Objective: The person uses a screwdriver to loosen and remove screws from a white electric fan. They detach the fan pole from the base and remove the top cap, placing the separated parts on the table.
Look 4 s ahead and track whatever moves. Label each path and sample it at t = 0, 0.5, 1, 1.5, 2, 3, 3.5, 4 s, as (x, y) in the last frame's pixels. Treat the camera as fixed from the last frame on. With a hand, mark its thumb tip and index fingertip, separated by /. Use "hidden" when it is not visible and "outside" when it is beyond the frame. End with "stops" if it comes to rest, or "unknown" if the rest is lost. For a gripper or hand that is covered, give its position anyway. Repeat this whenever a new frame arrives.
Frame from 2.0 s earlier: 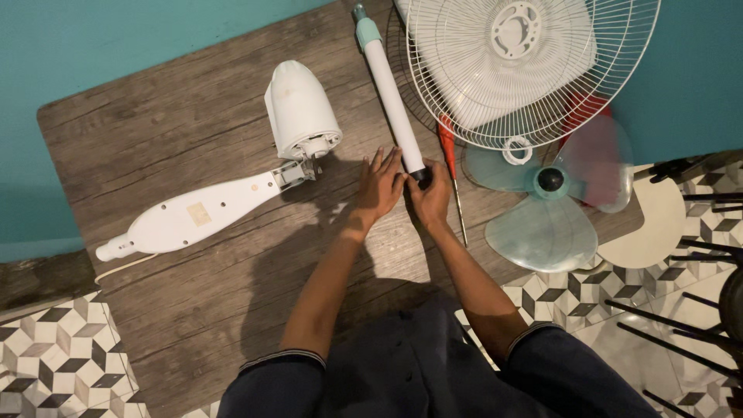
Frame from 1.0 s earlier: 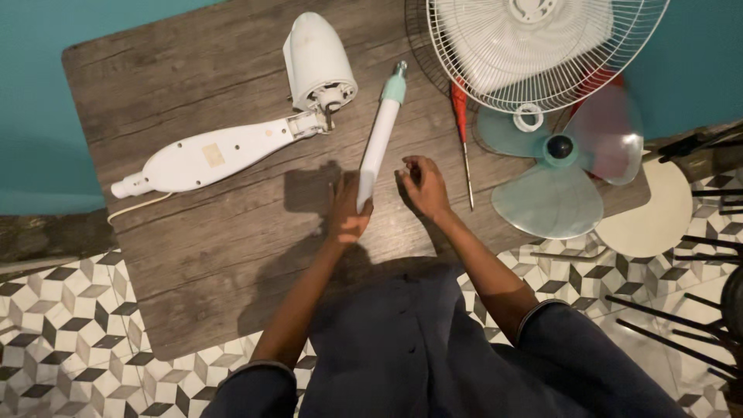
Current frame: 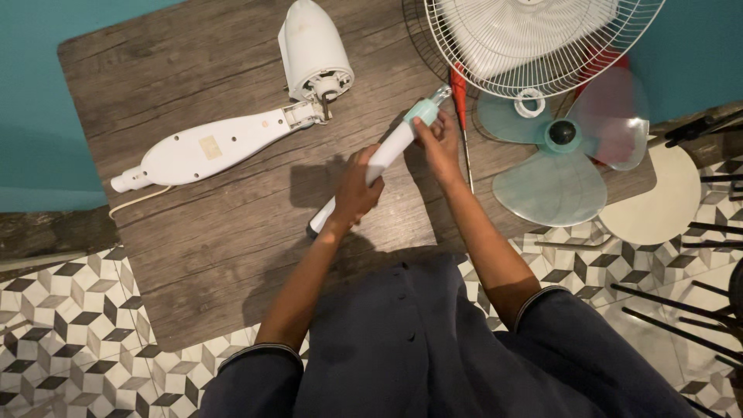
white fan pole: (381, 160) (406, 132) (403, 128) (402, 124) (405, 133) (396, 127) (396, 131) (397, 139)
mint green pole cap: (423, 113) (437, 76) (436, 72) (429, 59) (429, 70) (416, 64) (421, 61) (457, 34)
left hand: (379, 178)/(376, 145) (416, 140)/(403, 113) (413, 139)/(402, 124) (417, 136)/(409, 118) (422, 142)/(417, 140) (415, 131)/(406, 128) (420, 131)/(408, 131) (421, 142)/(409, 140)
right hand: (418, 121)/(429, 107) (420, 85)/(441, 60) (414, 74)/(434, 52) (412, 66)/(432, 40) (417, 73)/(417, 50) (420, 67)/(424, 44) (423, 67)/(438, 36) (461, 37)/(476, 15)

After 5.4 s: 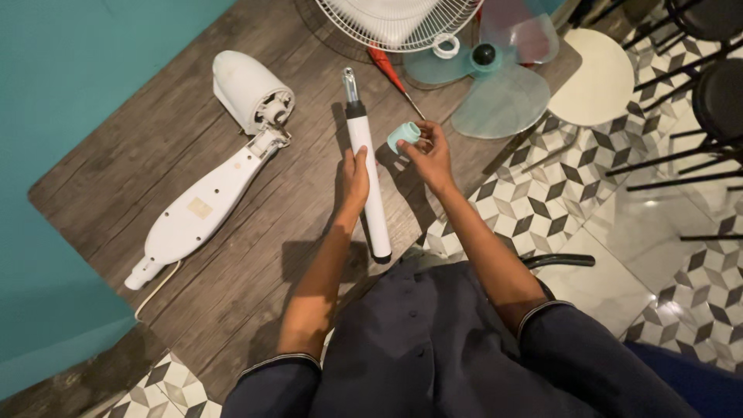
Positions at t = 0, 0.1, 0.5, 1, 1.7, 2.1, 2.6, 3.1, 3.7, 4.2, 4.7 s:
white fan pole: (368, 168) (373, 166) (397, 144) (401, 137) (392, 140) (372, 146) (364, 144) (368, 113) (352, 71) (337, 57) (338, 47)
mint green pole cap: (404, 137) (410, 139) (445, 122) (456, 109) (458, 102) stops
left hand: (362, 149)/(368, 154) (366, 146)/(369, 154) (393, 121)/(391, 129) (396, 113)/(394, 117) (379, 122)/(384, 120) (371, 145)/(348, 130) (374, 156)/(341, 137) (383, 134)/(357, 117) (375, 101)/(347, 83) (363, 92)/(338, 76) (364, 85)/(342, 69)
right hand: (400, 143)/(416, 123) (407, 146)/(423, 125) (441, 132)/(458, 111) (454, 119)/(464, 95) (434, 146)/(429, 135) (403, 183)/(401, 159) (394, 191)/(397, 165) (395, 150)/(397, 134) (388, 130)/(385, 87) (379, 116)/(377, 86) (379, 104)/(375, 78)

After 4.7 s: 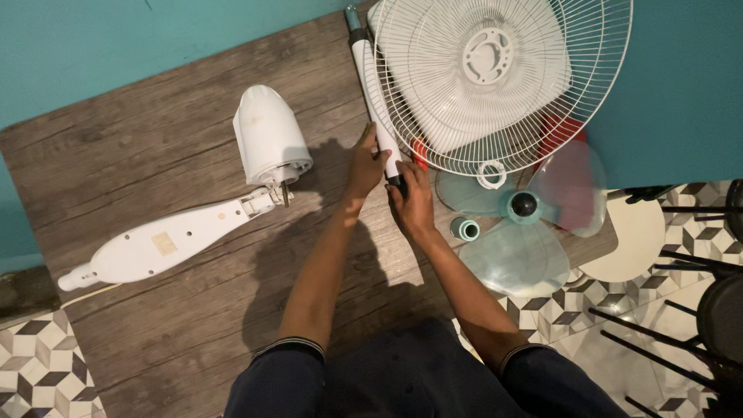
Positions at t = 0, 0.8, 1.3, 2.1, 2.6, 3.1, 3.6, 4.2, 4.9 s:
red-handled screwdriver: (421, 160) (421, 160) (421, 160) (421, 160) (421, 160) (421, 160) (421, 160) (414, 188) (413, 207)
left hand: (388, 149)/(373, 121) (386, 178)/(379, 149) (378, 209)/(373, 181) (338, 259)/(333, 235) (308, 279)/(304, 254) (305, 288)/(304, 277) (363, 256)/(363, 226) (382, 251)/(379, 219) (377, 269)/(372, 239)
right hand: (391, 188)/(398, 162) (394, 191)/(406, 165) (385, 211)/(402, 179) (354, 245)/(360, 221) (328, 262)/(335, 236) (320, 279)/(323, 273) (389, 244)/(398, 229) (417, 226)/(415, 218) (407, 215)/(419, 205)

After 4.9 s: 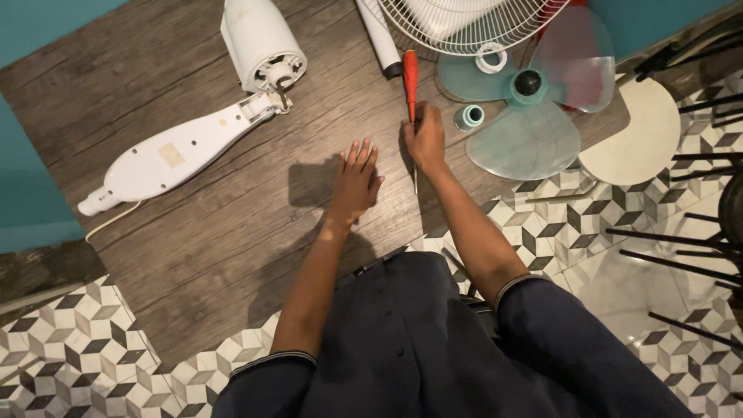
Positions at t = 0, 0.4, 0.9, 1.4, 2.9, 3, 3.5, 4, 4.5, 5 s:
red-handled screwdriver: (412, 116) (403, 133) (366, 167) (357, 161) (291, 27) (294, 27) (323, 48) (353, 84) (310, 140) (293, 159)
white fan motor and neck housing: (204, 138) (204, 138) (204, 138) (204, 138) (197, 125) (200, 125) (222, 142) (241, 162) (219, 174) (219, 174)
left hand: (384, 179)/(375, 148) (377, 185)/(370, 154) (341, 205)/(338, 178) (295, 224)/(292, 198) (224, 143)/(186, 102) (224, 143)/(189, 104) (241, 158)/(212, 117) (262, 180)/(236, 139) (291, 205)/(268, 172) (271, 213)/(272, 202)
right hand: (407, 121)/(418, 108) (401, 138)/(411, 122) (360, 174)/(381, 153) (355, 152)/(369, 152) (249, 43)/(291, 25) (252, 44)/(294, 26) (283, 65)/(323, 48) (319, 86)/(354, 73) (307, 137)/(307, 131) (292, 154)/(294, 141)

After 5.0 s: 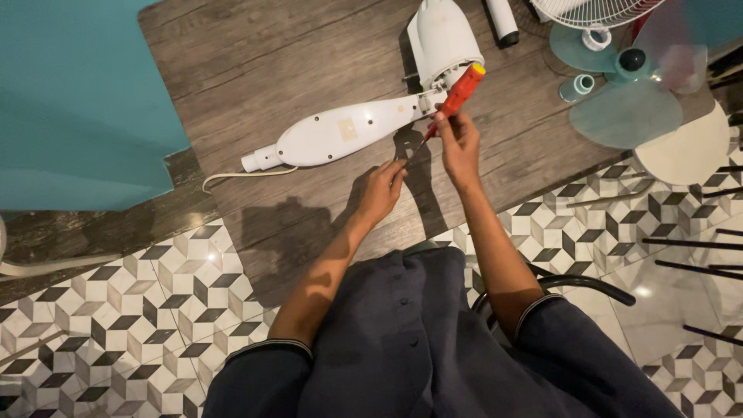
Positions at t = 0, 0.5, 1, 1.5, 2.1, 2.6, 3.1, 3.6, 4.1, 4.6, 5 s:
red-handled screwdriver: (441, 120) (463, 116) (470, 99) (468, 101) (467, 98) (466, 96) (465, 99) (461, 97) (452, 103) stops
left hand: (404, 172)/(405, 161) (401, 171)/(399, 164) (386, 148)/(377, 114) (388, 146)/(381, 108) (391, 143)/(383, 106) stops
right hand: (439, 115)/(438, 104) (477, 98)/(551, 65) (483, 92)/(552, 72) (475, 106)/(534, 80) (467, 108)/(517, 82) (464, 108)/(512, 80) (466, 112)/(512, 82) (447, 107)/(495, 82) (438, 113)/(486, 88) (445, 100)/(489, 76) (447, 102)/(490, 76)

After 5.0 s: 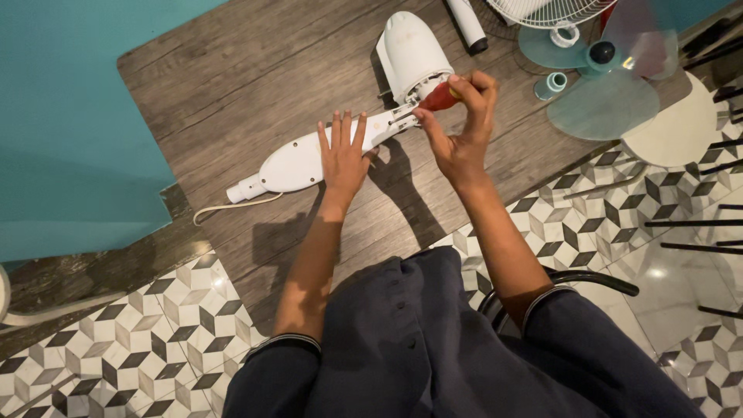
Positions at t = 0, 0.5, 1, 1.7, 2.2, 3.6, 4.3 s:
right hand: (420, 109)/(457, 79) (423, 94)/(449, 66) (425, 97)/(445, 65) (422, 99)/(454, 72) (430, 98)/(455, 64) stops

